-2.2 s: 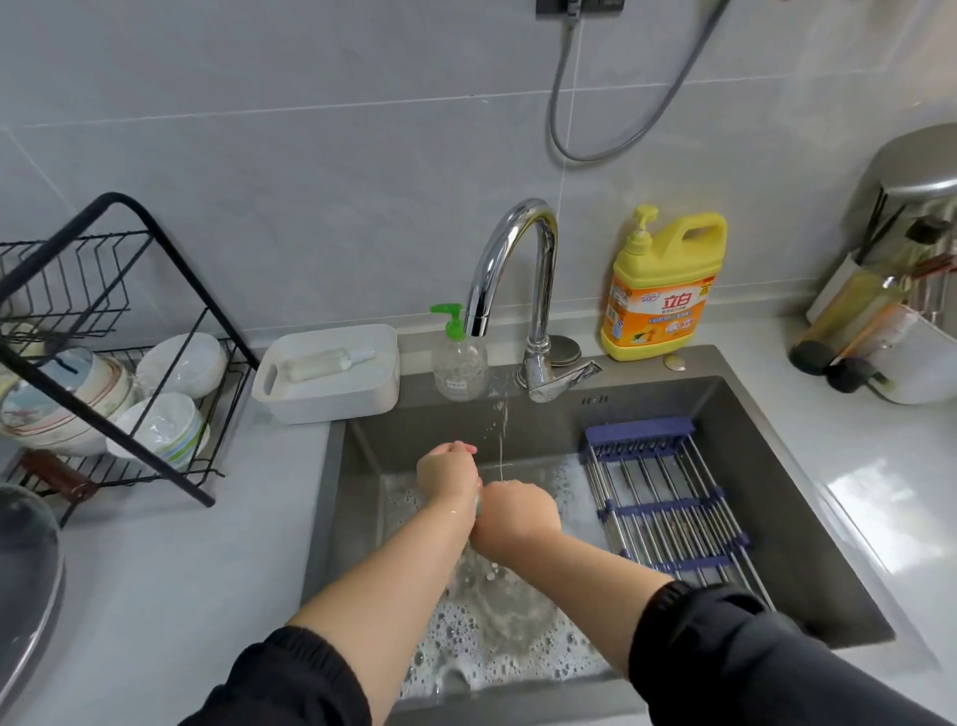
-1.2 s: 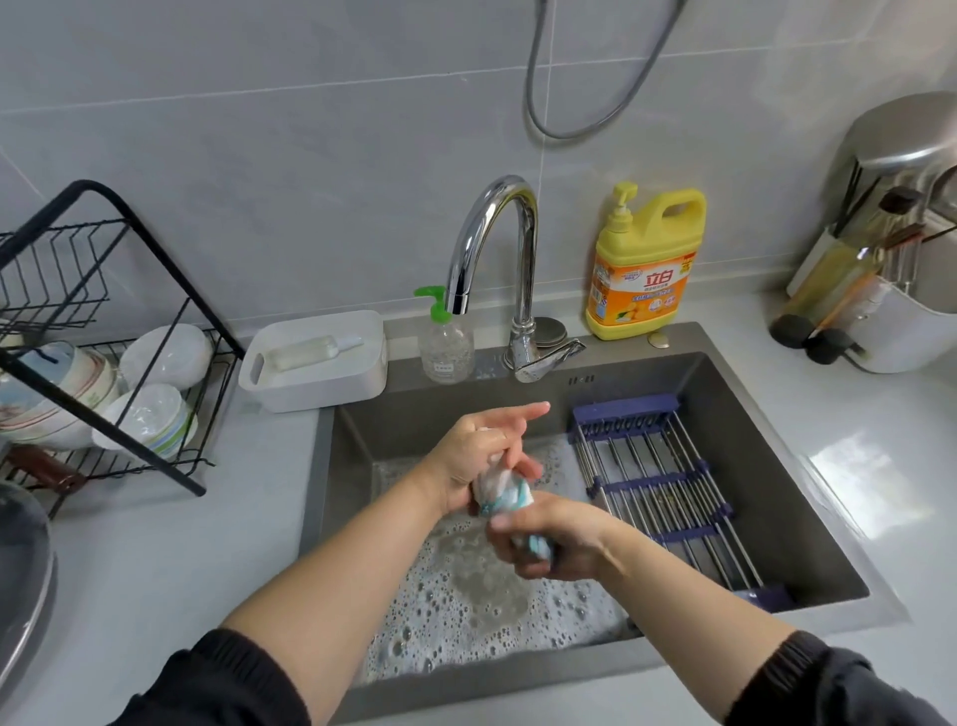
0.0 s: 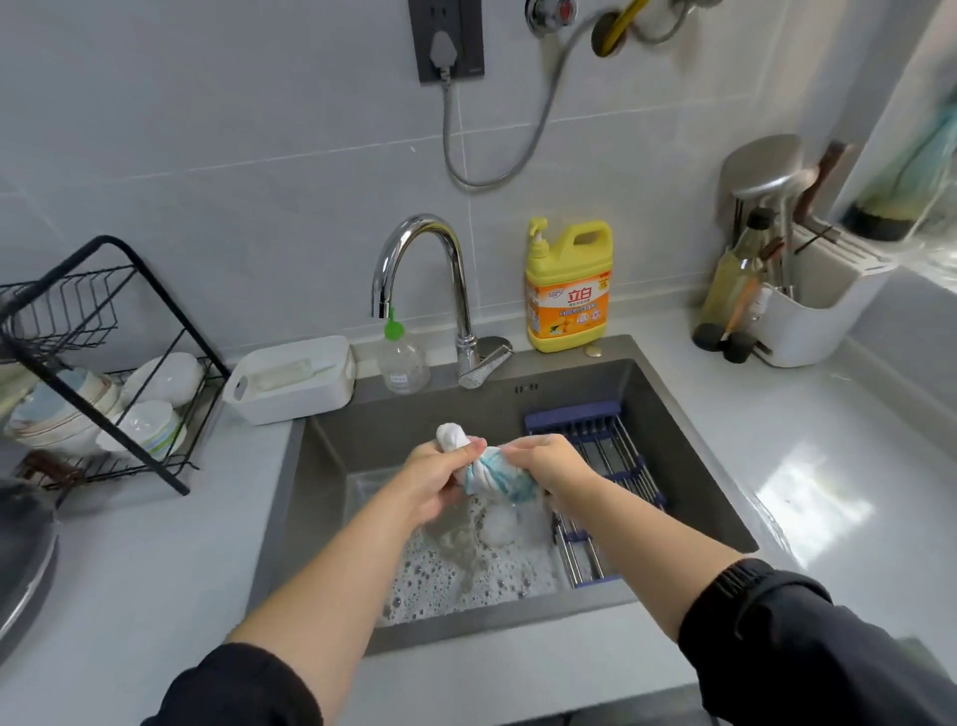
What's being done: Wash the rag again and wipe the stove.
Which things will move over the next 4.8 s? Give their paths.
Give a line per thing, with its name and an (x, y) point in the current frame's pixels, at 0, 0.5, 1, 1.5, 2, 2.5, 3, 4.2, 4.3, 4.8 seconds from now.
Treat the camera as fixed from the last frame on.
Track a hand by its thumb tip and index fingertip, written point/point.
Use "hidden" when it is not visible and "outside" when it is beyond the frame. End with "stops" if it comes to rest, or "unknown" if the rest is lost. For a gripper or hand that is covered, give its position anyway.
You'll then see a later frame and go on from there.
white rag with blue trim: (490, 470) outside hidden hidden hidden hidden hidden hidden hidden hidden
left hand: (486, 446)/(483, 448) (786, 681)/(811, 660) unknown
right hand: (501, 458)/(494, 462) outside unknown

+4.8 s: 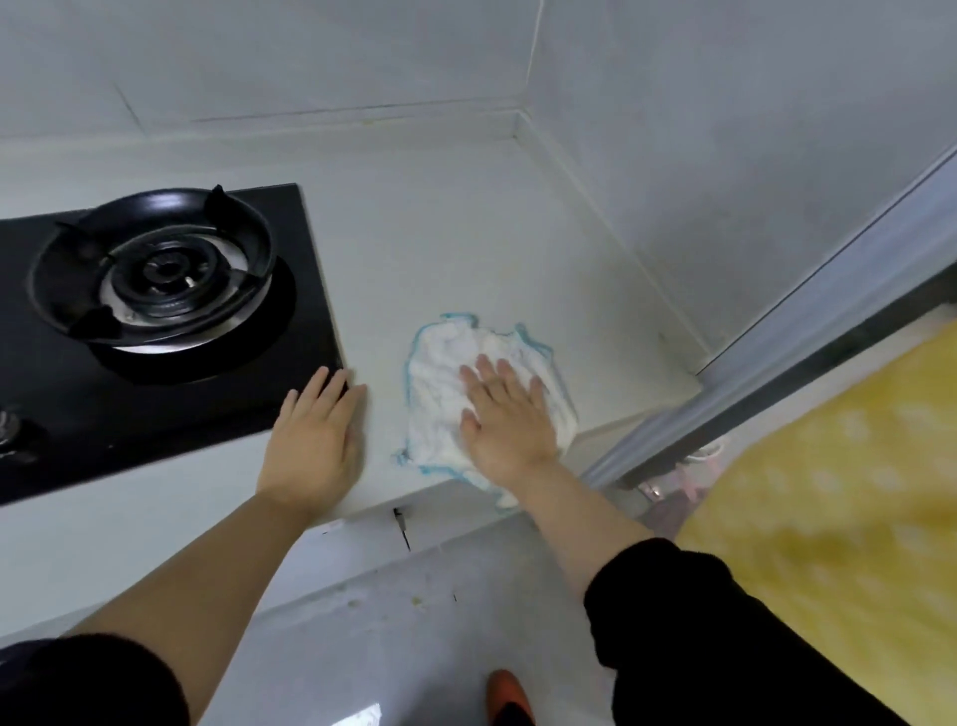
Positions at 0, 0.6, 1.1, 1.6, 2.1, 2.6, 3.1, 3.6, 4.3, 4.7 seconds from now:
white rag with blue trim: (471, 401) (452, 404) (293, 483) (370, 418) (400, 382) (303, 220) (325, 370) (329, 367) (261, 429) outside
left hand: (352, 427)/(352, 396) (250, 507)/(216, 473) (136, 609)/(93, 546) (167, 521)/(171, 444) (220, 455)/(222, 414) (223, 460)/(208, 414) (197, 472)/(170, 423) (146, 496)/(114, 452) outside outside
right hand: (469, 408)/(470, 362) (392, 440)/(412, 386) (224, 541)/(204, 486) (351, 331)/(375, 352) (370, 398)/(390, 354) (291, 235)/(284, 198) (328, 412)/(295, 385) (292, 401)/(303, 366) (264, 494)/(234, 463) outside

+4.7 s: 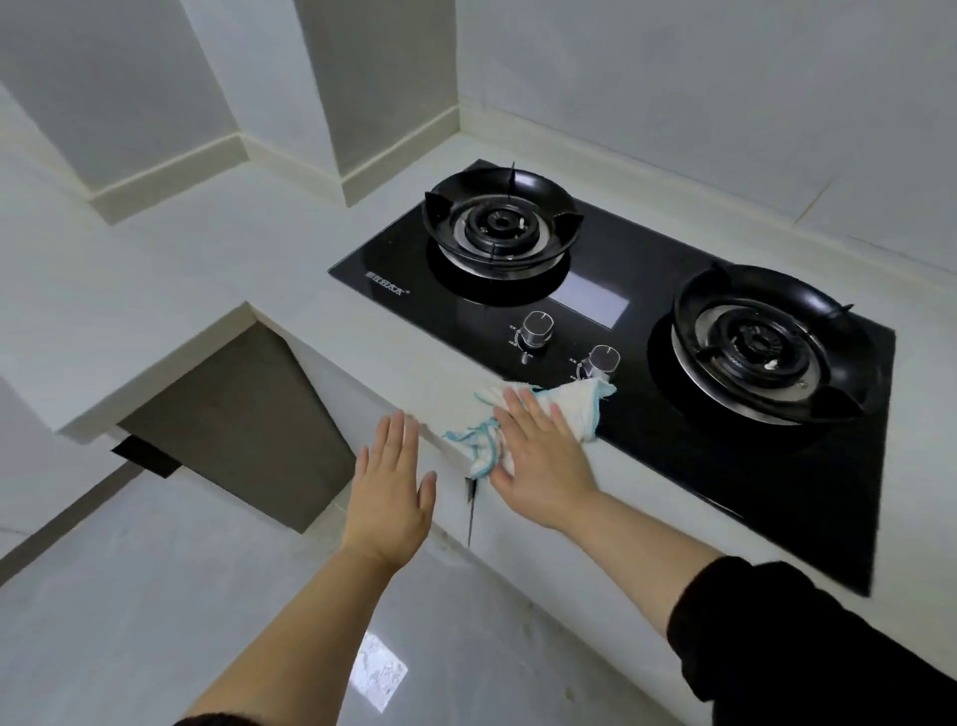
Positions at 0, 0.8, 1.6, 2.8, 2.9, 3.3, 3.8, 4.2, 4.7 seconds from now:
white rag with blue trim: (531, 419) (489, 402) (334, 295) (565, 444) (578, 472) (672, 435) (882, 574) (925, 639) (814, 524)
left hand: (430, 466)/(408, 410) (315, 421)/(293, 375) (284, 330)/(279, 288) (464, 417)/(495, 376) (488, 428)/(514, 392) (542, 454)/(559, 422) (643, 526)/(652, 488) (667, 549)/(665, 507) (627, 523)/(611, 485)
right hand: (488, 458)/(498, 410) (432, 442)/(462, 410) (320, 335)/(324, 316) (533, 481)/(554, 454) (571, 516)/(580, 485) (661, 467)/(675, 442) (866, 605)/(908, 579) (912, 695)/(931, 662) (810, 570)/(824, 531)

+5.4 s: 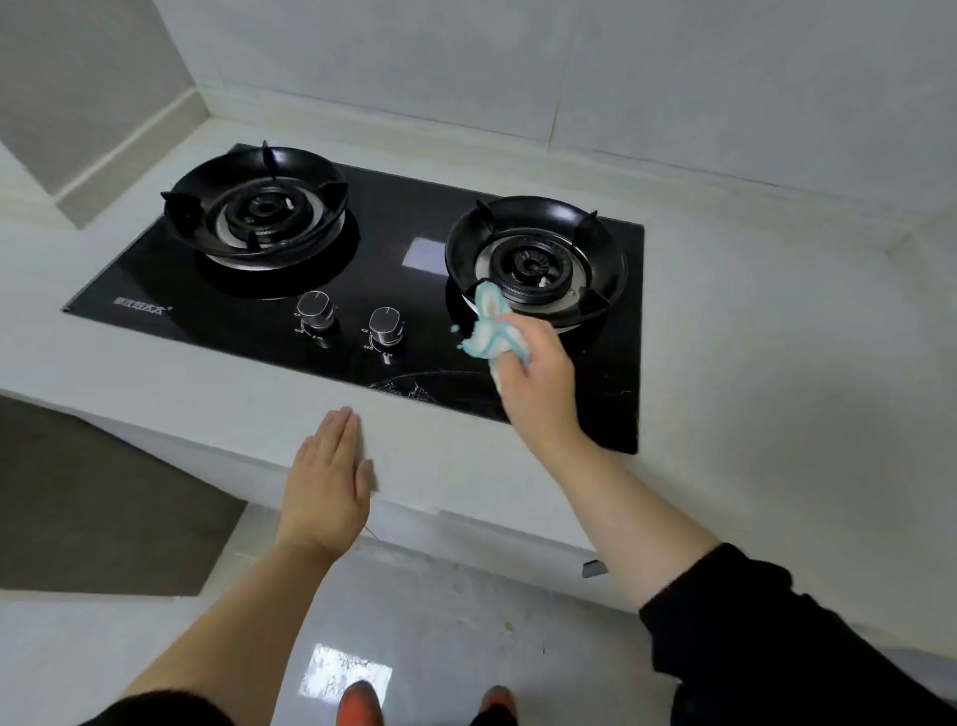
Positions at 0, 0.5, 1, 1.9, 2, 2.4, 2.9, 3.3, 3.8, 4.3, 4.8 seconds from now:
white rag with blue trim: (493, 329) (563, 436) (601, 485) (592, 385) (522, 421) (611, 363) (622, 378) (621, 368) (568, 421) (558, 433) (481, 405)
left hand: (365, 455)/(348, 419) (368, 455)/(352, 412) (368, 451)/(350, 406) (370, 452)/(350, 405) (371, 452)/(351, 404) (372, 450)/(351, 404) (372, 450)/(350, 404) (372, 451)/(351, 406) (371, 451)/(351, 405) (373, 452)/(354, 402) (250, 438)/(245, 391)
right hand: (506, 355)/(491, 325) (576, 461)/(559, 440) (623, 497)/(598, 483) (596, 402)/(602, 401) (523, 446)/(524, 434) (619, 363)/(613, 362) (632, 384)/(614, 361) (630, 373)/(620, 334) (583, 441)/(569, 403) (534, 453)/(550, 416) (452, 423)/(465, 397)

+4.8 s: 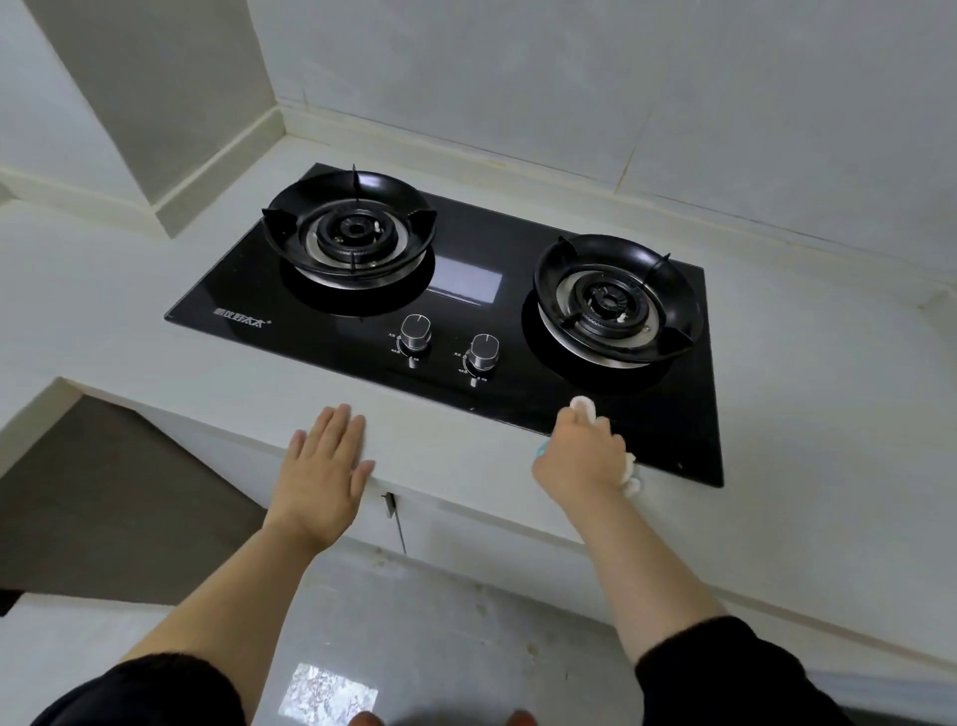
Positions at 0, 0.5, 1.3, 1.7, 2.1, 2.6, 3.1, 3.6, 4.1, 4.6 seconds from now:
white rag with blue trim: (585, 434) (605, 409) (462, 426) (383, 401) (450, 408) (280, 356) outside outside hidden hidden
left hand: (373, 455)/(354, 408) (343, 454)/(343, 408) (327, 448)/(328, 402) (246, 447)/(238, 391) (178, 452)/(172, 379) (121, 421)/(112, 359) outside unknown
right hand: (558, 450)/(566, 426) (570, 424)/(596, 407) (447, 457)/(452, 422) (348, 431)/(349, 398) (408, 425)/(424, 406) (236, 385)/(239, 354) outside outside unknown

